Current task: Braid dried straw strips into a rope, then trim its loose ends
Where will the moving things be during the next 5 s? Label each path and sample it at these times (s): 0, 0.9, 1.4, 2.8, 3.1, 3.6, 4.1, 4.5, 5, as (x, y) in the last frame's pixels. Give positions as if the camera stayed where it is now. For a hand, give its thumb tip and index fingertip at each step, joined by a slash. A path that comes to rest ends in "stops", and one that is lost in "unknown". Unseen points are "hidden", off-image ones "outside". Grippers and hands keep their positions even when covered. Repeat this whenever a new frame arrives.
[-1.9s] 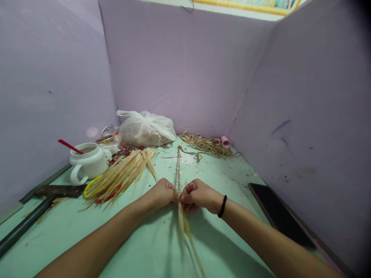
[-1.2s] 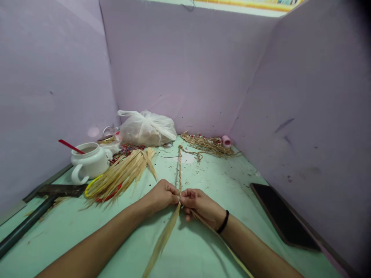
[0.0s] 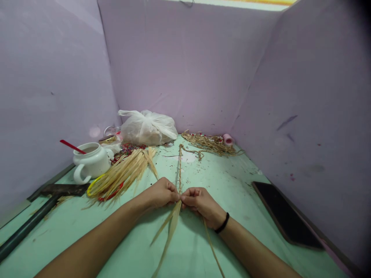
left hand: (180, 198)/(177, 204) (175, 200)/(173, 205) (184, 222)/(183, 221) (175, 213)/(173, 211) (175, 215)/(173, 213) (184, 199)/(184, 200) (181, 204)/(177, 208) (181, 205)/(179, 207) (185, 205)/(181, 207)
right hand: (179, 200)/(183, 202) (177, 198)/(185, 203) (179, 198)/(183, 200) (184, 204)/(184, 199) (185, 205)/(183, 199) (183, 204)/(184, 200) (186, 209)/(188, 212) (184, 216)/(184, 223) (182, 204)/(185, 203)

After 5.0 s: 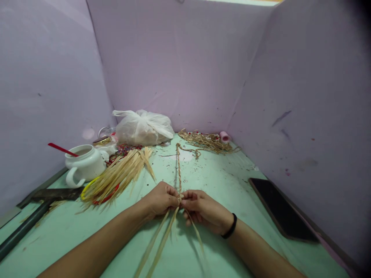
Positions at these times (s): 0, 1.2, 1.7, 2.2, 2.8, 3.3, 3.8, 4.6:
left hand: (181, 205)/(178, 207) (162, 229)/(158, 229) (155, 230)/(160, 235) (160, 203)/(157, 207) (180, 208)/(182, 209) (179, 204)/(176, 205) (178, 206)/(180, 208) (178, 206)/(176, 209)
right hand: (178, 205)/(182, 203) (181, 207)/(183, 209) (181, 208)/(183, 211) (181, 202)/(183, 203) (178, 206)/(182, 204) (181, 206)/(183, 207) stops

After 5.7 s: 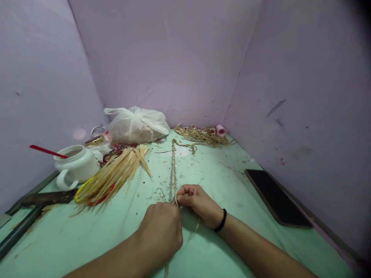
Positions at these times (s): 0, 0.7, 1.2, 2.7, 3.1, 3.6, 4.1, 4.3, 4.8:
left hand: (177, 217)/(175, 222) (178, 203)/(176, 208) (175, 203)/(171, 208) (175, 212)/(172, 224) (171, 193)/(171, 201) (171, 206)/(169, 207) (174, 206)/(171, 208) (174, 204)/(174, 206) (163, 195)/(162, 202)
right hand: (176, 201)/(179, 200) (176, 205)/(177, 201) (181, 202)/(181, 205) (175, 202)/(179, 203) (172, 201)/(176, 203) (177, 206)/(179, 207) (175, 215)/(181, 221) (174, 196)/(180, 201) (175, 206)/(180, 210)

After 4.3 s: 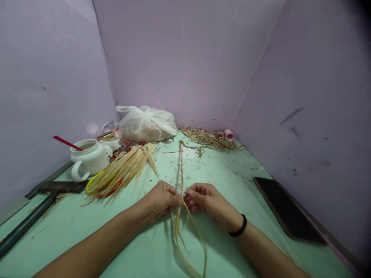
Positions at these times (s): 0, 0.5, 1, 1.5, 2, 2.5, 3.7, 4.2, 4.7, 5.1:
single dried straw strip: (152, 161) (152, 161) (148, 158) (139, 169) (139, 169) (139, 180) (154, 219) (151, 228) (160, 237) hidden
left hand: (181, 204)/(181, 206) (170, 194)/(168, 201) (149, 168)/(149, 159) (129, 161)/(127, 164) (134, 176)/(129, 178) (141, 163)/(136, 168) (171, 209)/(172, 209) (178, 205)/(176, 209) (180, 204)/(177, 207) (185, 204)/(177, 207)
right hand: (183, 195)/(187, 201) (182, 206)/(186, 210) (181, 207)/(185, 211) (182, 207)/(186, 211) (182, 207)/(185, 211) (182, 207)/(186, 211) (180, 207)/(184, 210) (180, 207)/(184, 208) (180, 207)/(185, 206) (180, 205)/(185, 205)

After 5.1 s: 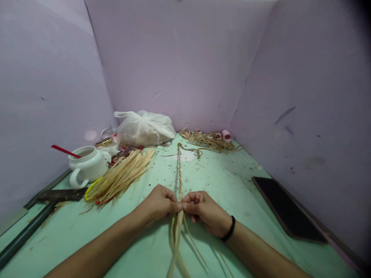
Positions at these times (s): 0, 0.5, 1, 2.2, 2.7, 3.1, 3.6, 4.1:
left hand: (183, 208)/(176, 210) (186, 209)/(178, 211) (182, 210)/(178, 211) (180, 212)/(179, 214) (179, 211)/(180, 213) (177, 211)/(177, 218) (180, 232)/(181, 230) (184, 210)/(182, 213)
right hand: (178, 209)/(184, 209) (181, 209)/(183, 210) (183, 210)/(185, 211) (188, 220)/(188, 226) (182, 198)/(186, 206) (179, 210)/(185, 214) (178, 211)/(182, 210) (181, 213)/(183, 205)

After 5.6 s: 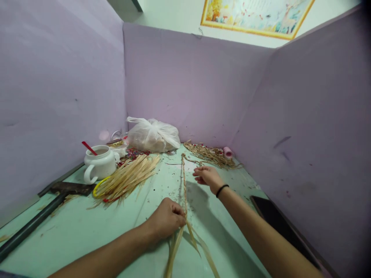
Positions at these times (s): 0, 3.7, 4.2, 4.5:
braided straw rope: (185, 195) (169, 156) (183, 154) (180, 157)
right hand: (194, 171)/(194, 172) (180, 151)/(181, 154) (187, 146)/(189, 150) (183, 150)/(184, 149)

